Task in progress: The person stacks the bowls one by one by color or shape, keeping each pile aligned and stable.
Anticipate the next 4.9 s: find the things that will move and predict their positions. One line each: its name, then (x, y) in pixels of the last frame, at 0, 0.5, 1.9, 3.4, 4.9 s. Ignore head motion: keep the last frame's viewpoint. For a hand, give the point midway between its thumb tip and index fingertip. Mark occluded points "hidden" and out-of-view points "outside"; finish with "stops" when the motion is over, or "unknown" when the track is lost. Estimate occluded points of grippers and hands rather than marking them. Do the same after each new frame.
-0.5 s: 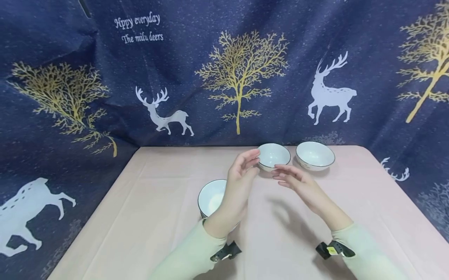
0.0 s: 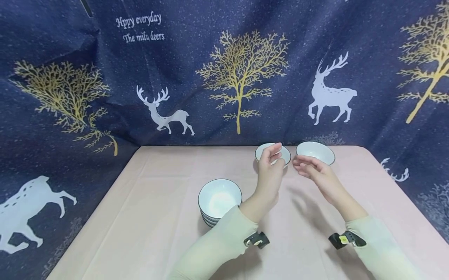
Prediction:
wide white bowl with dark rim: (315, 155) (315, 155) (315, 155) (315, 156) (317, 171)
left hand: (282, 152) (274, 152) (259, 159) (262, 164) (264, 166)
right hand: (298, 161) (313, 148) (334, 151) (327, 158) (338, 176)

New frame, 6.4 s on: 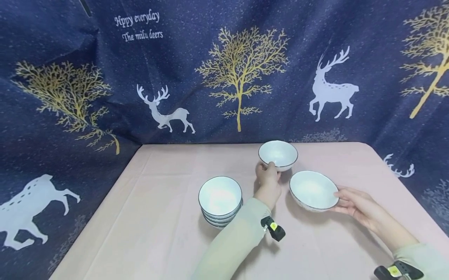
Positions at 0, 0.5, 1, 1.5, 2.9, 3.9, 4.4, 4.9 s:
wide white bowl with dark rim: (278, 156) (283, 151) (284, 156) (294, 166) (294, 198) (294, 200) (290, 200) hidden
wide white bowl with dark rim: (314, 191) (302, 194) (294, 198) (293, 206) (293, 213) stops
left hand: (267, 164) (271, 159) (270, 164) (277, 176) (273, 197) (274, 198) (273, 202) unknown
right hand: (335, 192) (320, 193) (313, 196) (310, 201) stops

